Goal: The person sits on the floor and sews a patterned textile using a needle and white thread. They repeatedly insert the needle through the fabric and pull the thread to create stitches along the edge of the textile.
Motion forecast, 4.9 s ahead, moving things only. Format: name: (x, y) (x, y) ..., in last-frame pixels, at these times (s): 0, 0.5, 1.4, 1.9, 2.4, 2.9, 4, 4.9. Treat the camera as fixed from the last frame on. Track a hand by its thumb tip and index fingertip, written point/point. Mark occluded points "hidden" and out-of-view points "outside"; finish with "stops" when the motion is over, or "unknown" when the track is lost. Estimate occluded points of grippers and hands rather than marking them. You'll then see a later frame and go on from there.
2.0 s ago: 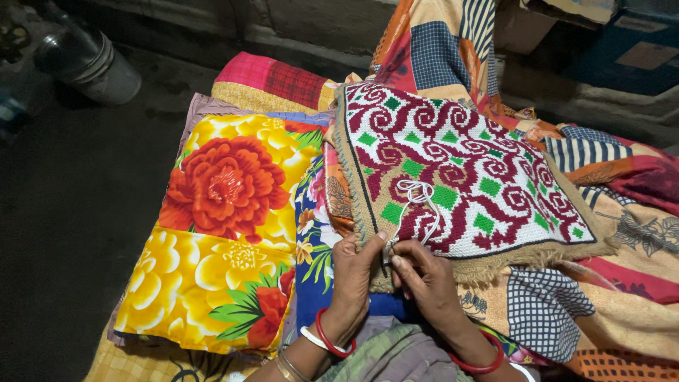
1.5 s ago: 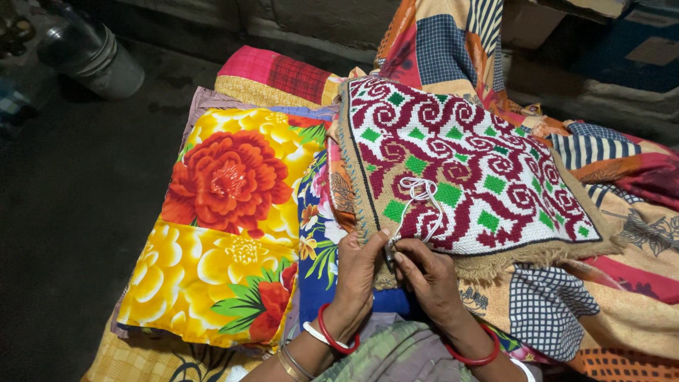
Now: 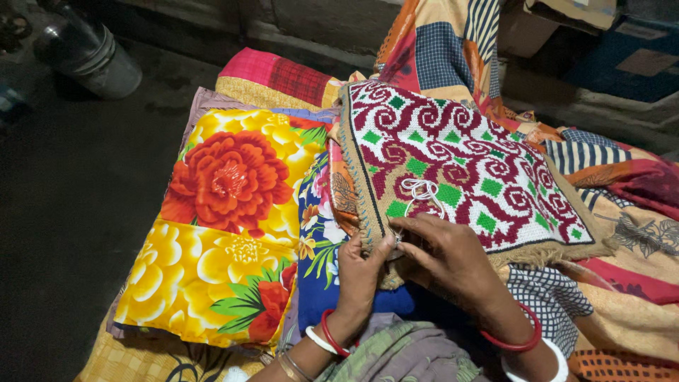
needle with white thread: (420, 202) (406, 217) (413, 229) (410, 210) (411, 220) (409, 204) (447, 169) (427, 197)
left hand: (390, 238)/(393, 230) (396, 249)/(391, 234) (395, 249)/(390, 234) (396, 250)/(392, 235) (396, 250)/(391, 236) (397, 249)/(392, 237) (399, 251)/(393, 229) (387, 239)/(392, 228)
right hand: (402, 249)/(396, 222) (399, 176)/(397, 179) (410, 222)/(399, 215) (417, 171)/(416, 172) (410, 207)/(402, 202) (410, 213)/(412, 212) (465, 135)/(467, 133) (421, 211)/(409, 197)

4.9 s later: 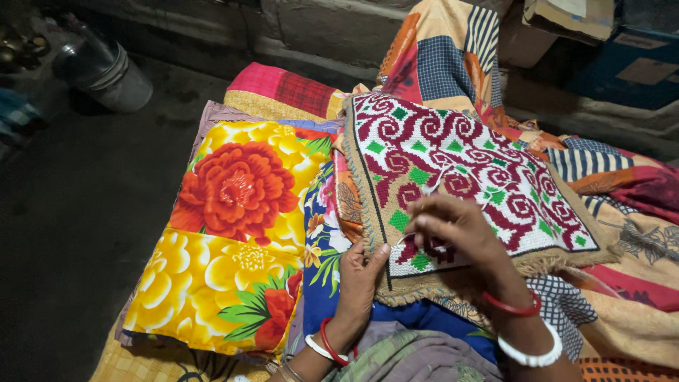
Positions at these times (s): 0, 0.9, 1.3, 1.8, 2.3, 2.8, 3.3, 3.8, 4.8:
needle with white thread: (426, 204) (442, 217) (443, 217) (444, 217) (445, 216) (444, 216) (443, 215) (442, 215) (403, 227)
left hand: (388, 246)/(393, 235) (386, 245)/(392, 240) (387, 247)/(391, 241) (387, 247)/(391, 248) (389, 244)/(393, 252) (388, 237)/(393, 247) (388, 240)/(391, 253) (386, 239)/(392, 241) (392, 258)/(391, 245)
right hand: (421, 218)/(409, 204) (403, 265)/(396, 267) (403, 263)/(395, 266) (398, 259)/(394, 260) (397, 258)/(394, 261) (396, 262)/(393, 260) (397, 259)/(393, 259) (396, 271)/(401, 255) (400, 183)/(395, 187)

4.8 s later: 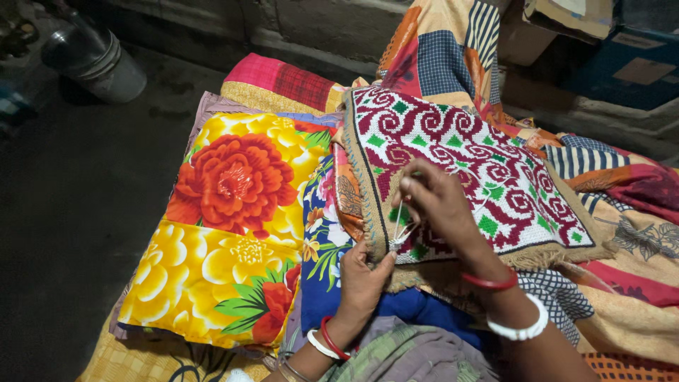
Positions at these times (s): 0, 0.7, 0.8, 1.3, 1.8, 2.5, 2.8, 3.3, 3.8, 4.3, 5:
needle with white thread: (406, 223) (423, 211) (416, 215) (409, 223) (410, 216) (433, 208) (412, 231) (421, 204) (447, 182) (441, 188) (434, 207)
left hand: (394, 254)/(393, 241) (395, 253)/(394, 238) (395, 253)/(394, 238) (394, 252)/(394, 240) (396, 253)/(394, 238) (395, 254)/(393, 236) (395, 254)/(393, 235) (396, 253)/(392, 233) (396, 252)/(390, 231) (382, 240)/(388, 225) (382, 242)/(388, 248)
right hand: (404, 179)/(398, 183) (447, 151)/(441, 137) (426, 186)/(412, 178) (414, 230)/(405, 217) (411, 204)/(411, 203) (486, 158)/(486, 154) (424, 225)/(413, 210) (435, 187)/(434, 192) (469, 158)/(470, 163) (500, 173)/(498, 146) (405, 265)/(397, 263)

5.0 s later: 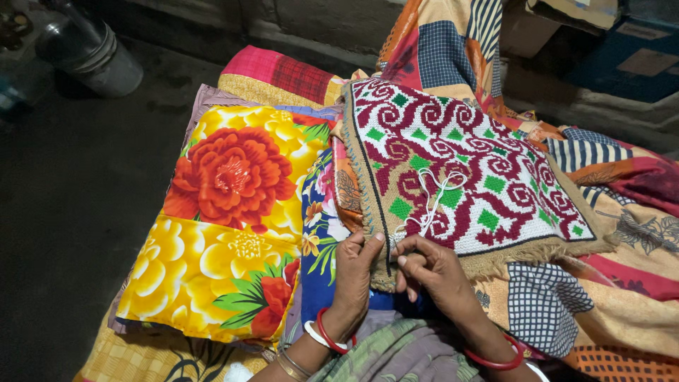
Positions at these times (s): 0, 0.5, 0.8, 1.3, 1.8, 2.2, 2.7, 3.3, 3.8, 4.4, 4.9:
needle with white thread: (432, 201) (433, 200) (433, 200) (433, 200) (431, 202) (433, 200) (432, 200) (428, 189) (417, 196) (407, 232) (401, 233)
left hand: (380, 236)/(386, 242) (380, 234)/(386, 244) (381, 237)/(386, 244) (387, 234)/(392, 243) (384, 233)/(391, 230) (387, 236)/(391, 240) (387, 235)/(391, 231) (389, 249)/(388, 231) (393, 250)/(390, 229) stops
right hand: (403, 259)/(395, 257) (403, 257)/(394, 257) (402, 252)/(395, 251) (397, 256)/(394, 254) (397, 255)/(395, 248) (397, 252)/(394, 250) (399, 255)/(403, 237) (391, 233)/(394, 222) (461, 101)/(459, 106) (429, 215)/(413, 207) (405, 211)/(407, 208)

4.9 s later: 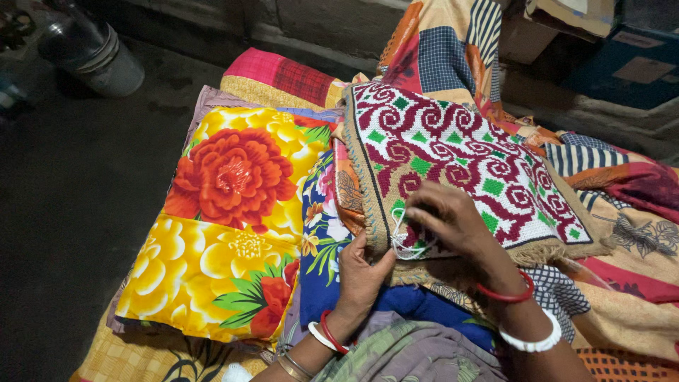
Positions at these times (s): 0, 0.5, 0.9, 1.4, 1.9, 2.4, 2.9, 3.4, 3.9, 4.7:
needle with white thread: (403, 233) (432, 168) (427, 188) (417, 187) (412, 192) (411, 195) (423, 195) stops
left hand: (397, 248)/(393, 231) (396, 251)/(391, 232) (397, 253)/(393, 233) (398, 253)/(394, 232) (397, 254)/(393, 232) (398, 254)/(394, 231) (382, 234)/(391, 243) (380, 237)/(383, 249) stops
right hand: (407, 212)/(409, 209) (452, 130)/(451, 134) (429, 178)/(421, 169) (408, 212)/(411, 208) (415, 193)/(418, 188) (413, 192)/(414, 187) (433, 231)/(432, 201) (399, 262)/(392, 262) (400, 261)/(391, 260) (402, 256)/(391, 255)

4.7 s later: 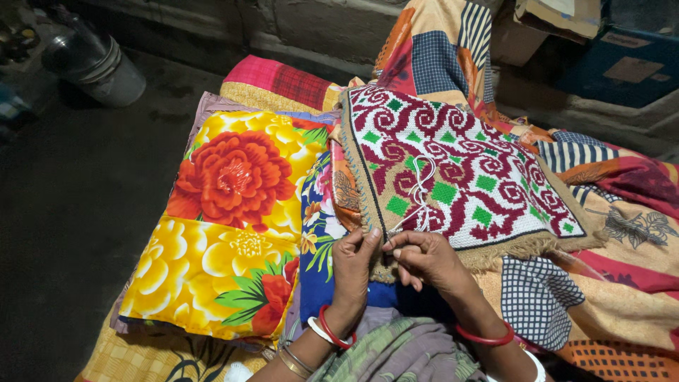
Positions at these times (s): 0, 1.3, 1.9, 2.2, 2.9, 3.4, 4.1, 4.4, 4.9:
left hand: (377, 231)/(379, 247) (383, 241)/(382, 234) (384, 228)/(388, 227) (382, 226)/(388, 231) (379, 228)/(388, 234) (379, 229)/(383, 241) (379, 227)/(387, 231) (378, 228)/(382, 235) (380, 229)/(384, 238)

